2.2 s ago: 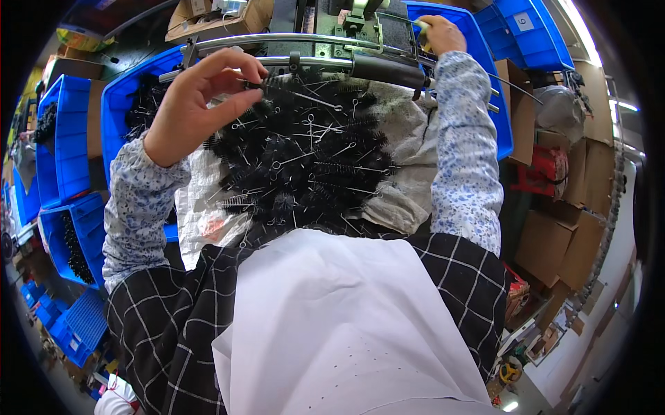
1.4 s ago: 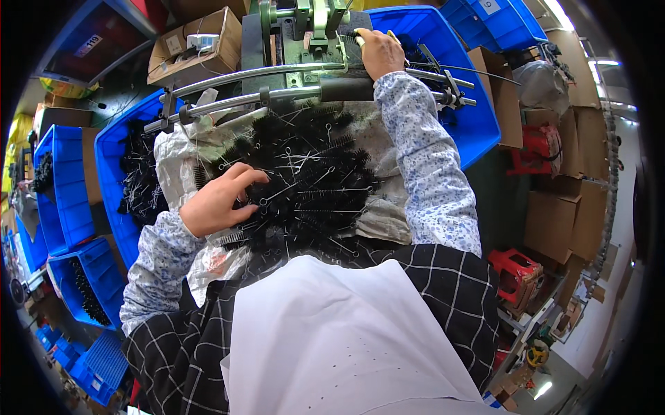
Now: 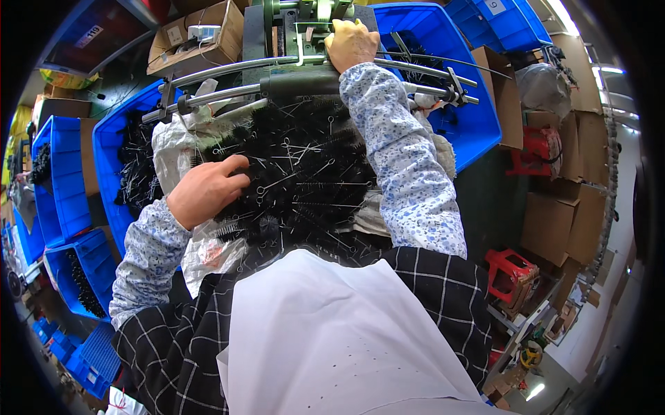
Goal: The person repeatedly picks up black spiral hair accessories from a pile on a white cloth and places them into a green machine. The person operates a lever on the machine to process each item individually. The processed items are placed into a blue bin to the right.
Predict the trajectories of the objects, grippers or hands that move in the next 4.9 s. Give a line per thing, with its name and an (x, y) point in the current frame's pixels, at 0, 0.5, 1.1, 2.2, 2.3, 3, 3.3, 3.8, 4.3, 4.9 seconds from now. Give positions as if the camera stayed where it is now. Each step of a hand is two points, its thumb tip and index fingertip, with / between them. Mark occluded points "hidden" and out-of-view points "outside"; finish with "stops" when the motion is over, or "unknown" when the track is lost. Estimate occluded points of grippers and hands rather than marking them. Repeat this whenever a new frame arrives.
sliding machine lever with black grip: (303, 84) (360, 83) (342, 88) (342, 88) (342, 88) (307, 85) (326, 86) (324, 86) (319, 84) (361, 84)
black spiral brush: (320, 27) (362, 27) hidden hidden hidden hidden hidden hidden hidden hidden
black spiral brush: hidden (208, 173) (264, 100) (347, 26) (348, 26) (323, 28) (335, 27) (338, 26) (331, 26) (362, 27)
black spiral brush: hidden hidden hidden (199, 170) (200, 170) (202, 149) (203, 141) (224, 149) hidden hidden
left hand: (237, 193)/(240, 184) (219, 177)/(213, 167) (260, 113)/(258, 99) (205, 175)/(209, 169) (204, 173)/(209, 168) (187, 160)/(195, 144) (187, 147)/(192, 133) (224, 137)/(238, 118) (278, 153)/(290, 128) (194, 111)/(200, 90)
right hand: (330, 34)/(336, 30) (380, 29)/(381, 23) (282, 105)/(271, 91) (355, 32)/(352, 21) (355, 32)/(353, 20) (334, 38)/(341, 24) (353, 39)/(358, 30) (346, 40)/(353, 29) (341, 39)/(348, 26) (380, 33)/(381, 27)

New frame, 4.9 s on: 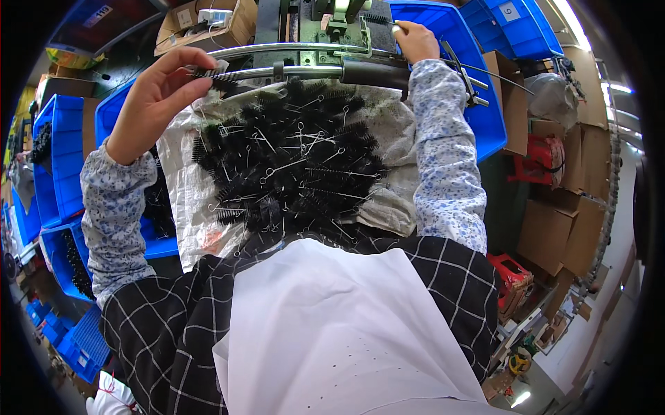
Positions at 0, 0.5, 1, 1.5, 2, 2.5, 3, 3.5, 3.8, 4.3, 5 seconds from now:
sliding machine lever with black grip: (376, 74) (374, 74) (374, 74) (374, 74) (369, 74) (329, 70) (377, 76) (376, 74) (376, 74) (376, 74) (359, 72)
black spiral brush: (216, 76) (311, 70) (374, 20) (369, 19) (372, 18) (341, 18) (380, 20) hidden hidden hidden hidden
black spiral brush: hidden hidden hidden hidden (263, 84) (231, 43) (264, 63) (318, 53) (373, 23) (368, 22) (364, 14)
left hand: (207, 83)/(214, 63) (298, 80)/(306, 61) (290, 111)/(295, 82) (286, 114)/(285, 97) (261, 90)/(264, 80) (229, 52)/(233, 34) (248, 67)/(259, 48) (314, 63)/(323, 42) (291, 115)/(294, 84) (304, 110)/(298, 77) (259, 106)/(273, 97)
right hand: (395, 27)/(396, 21) (414, 31)/(416, 19) (385, 28)/(383, 19) (377, 24)/(375, 14) (386, 33)/(392, 22) (353, 24)/(359, 21) (401, 24)/(398, 20) (335, 65)/(333, 50) (383, 30)/(383, 20) (381, 28)/(377, 15) (378, 30)/(383, 18)

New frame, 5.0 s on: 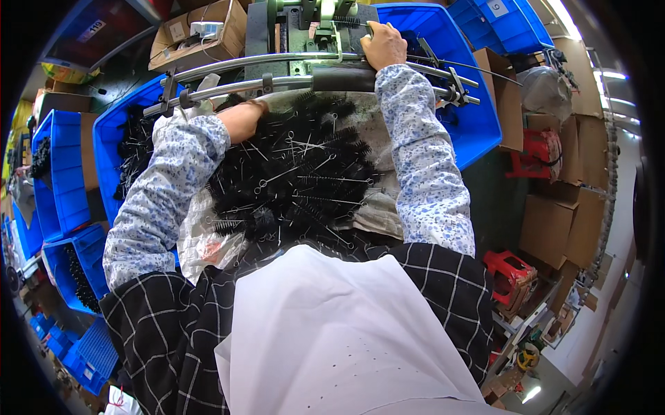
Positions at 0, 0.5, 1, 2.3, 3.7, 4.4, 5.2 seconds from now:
sliding machine lever with black grip: (345, 80) (317, 77) (367, 81) (355, 82) (317, 80) (354, 80) (354, 80)
black spiral brush: (350, 21) (329, 23) (366, 25) hidden hidden hidden hidden
black spiral brush: hidden hidden (236, 99) (356, 26) (329, 26) hidden hidden
black spiral brush: hidden hidden hidden hidden (233, 135) (215, 83) (353, 25)
left hand: (251, 118)/(265, 108) (249, 115)/(249, 102) (210, 69)/(210, 65) (250, 141)/(252, 130) (235, 146)/(237, 136) (204, 83)/(206, 77) (252, 153)/(258, 139)
right hand: (365, 36)/(370, 24) (342, 33)/(347, 21) (391, 29)/(387, 24) (363, 28)/(359, 23) (343, 36)/(348, 25) (438, 20)/(440, 13) (365, 29)/(358, 19)

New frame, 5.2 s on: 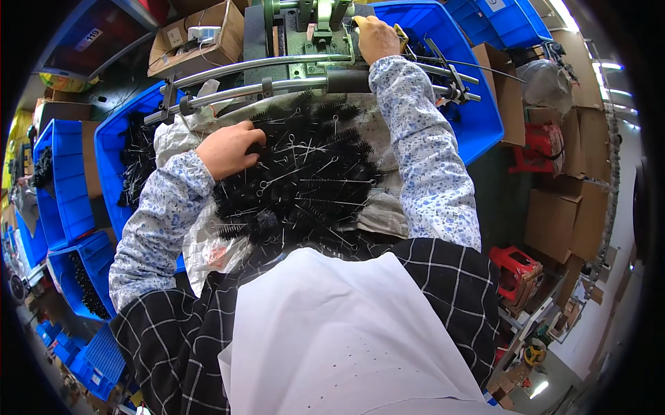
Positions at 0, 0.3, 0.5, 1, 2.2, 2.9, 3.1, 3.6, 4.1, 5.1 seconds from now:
sliding machine lever with black grip: (354, 81) (354, 81) (354, 81) (356, 83) (357, 82) (357, 82) (357, 82) (357, 82) (332, 82) (352, 82)
black spiral brush: hidden (245, 143) (232, 127) (227, 106) (264, 84) (358, 26) (351, 26) (354, 22) (340, 24) hidden
black spiral brush: hidden hidden hidden hidden hidden hidden hidden (225, 148) (184, 134) (247, 78)
left hand: (254, 157)/(259, 143) (243, 150)/(247, 135) (231, 136)/(234, 119) (225, 117)/(225, 96) (244, 91)/(243, 80) (202, 168)/(212, 142) (207, 171)/(215, 151) (206, 167)/(221, 142) (182, 143)/(185, 124) (231, 92)/(229, 75)
right hand: (363, 28)/(357, 18) (360, 27)/(354, 17) (356, 25)/(349, 15) (372, 38)/(380, 24) (410, 23)/(411, 18) (371, 33)/(368, 21) (366, 31)/(364, 22) (364, 30)/(362, 17) (353, 36)/(357, 23) (416, 19)/(417, 15)

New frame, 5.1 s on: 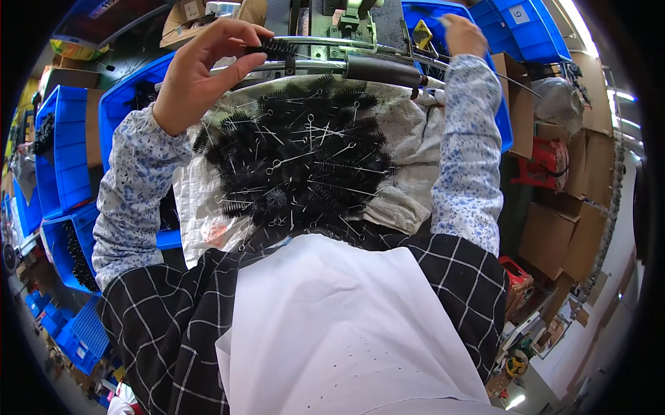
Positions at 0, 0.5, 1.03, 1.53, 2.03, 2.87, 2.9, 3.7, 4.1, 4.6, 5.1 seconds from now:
sliding machine lever with black grip: (383, 71) (383, 71) (383, 71) (375, 70) (341, 65) (378, 68) (378, 68) (378, 68) (378, 70) (337, 67) (386, 71)
black spiral brush: (276, 49) (357, 19) (377, 14) (380, 14) (355, 12) hidden hidden hidden hidden hidden hidden
black spiral brush: hidden hidden (201, 138) (177, 83) (197, 57) (315, 46) (313, 50) (378, 14) (385, 16) (353, 14) (394, 18)
black spiral brush: hidden hidden hidden hidden hidden hidden hidden hidden (230, 127) (210, 60) (262, 62)
left hand: (256, 62)/(257, 43) (249, 82)/(241, 59) (199, 147)/(196, 125) (164, 88)/(165, 76) (185, 63)/(184, 45) (306, 62)/(310, 42) (307, 63)/(311, 42) (238, 160)/(251, 141) (223, 139)/(233, 119) (198, 73)/(207, 45) (246, 73)/(254, 45)
right hand: (444, 20)/(446, 16) (372, 30)/(368, 21) (390, 20)/(385, 10) (393, 30)/(401, 16) (366, 23)/(373, 11) (361, 43)/(357, 28) (342, 51)/(337, 34) (386, 19)/(386, 10) (395, 30)/(404, 16) (365, 22)/(372, 12) (414, 22)/(413, 17)

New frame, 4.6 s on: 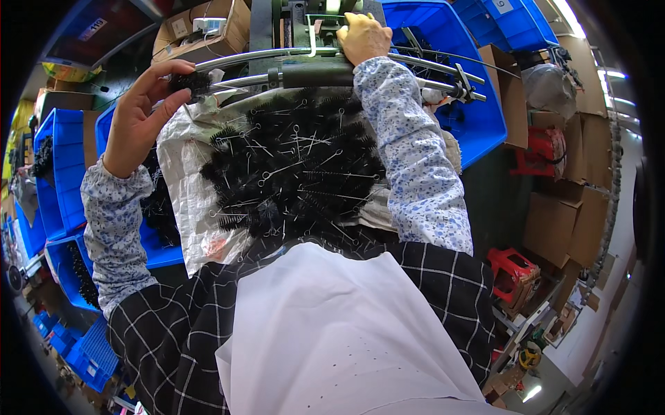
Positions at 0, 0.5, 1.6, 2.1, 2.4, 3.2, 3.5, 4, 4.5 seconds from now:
sliding machine lever with black grip: (317, 76) (368, 74) (358, 76) stops
black spiral brush: (330, 21) (372, 20) hidden hidden hidden hidden hidden hidden hidden
black spiral brush: (191, 83) (239, 80) (357, 21) (358, 17) (360, 19) (362, 20) (377, 22) hidden hidden
black spiral brush: hidden hidden hidden (258, 117) (234, 98) (227, 73) (273, 77) (335, 58) (356, 20)
left hand: (181, 96)/(186, 68) (225, 92)/(230, 65) (265, 131)/(276, 118) (252, 127)/(255, 116) (219, 103)/(227, 82) (205, 80)/(212, 66) (249, 75)/(255, 64) (314, 79)/(315, 63) (308, 130)/(322, 118)
right hand: (342, 28)/(349, 17) (392, 22)/(391, 17) (369, 25)/(365, 15) (365, 22)/(364, 11) (376, 34)/(383, 20) (374, 31)/(379, 19) (401, 22)/(399, 17) (342, 58)/(338, 49) (368, 23)/(363, 18)

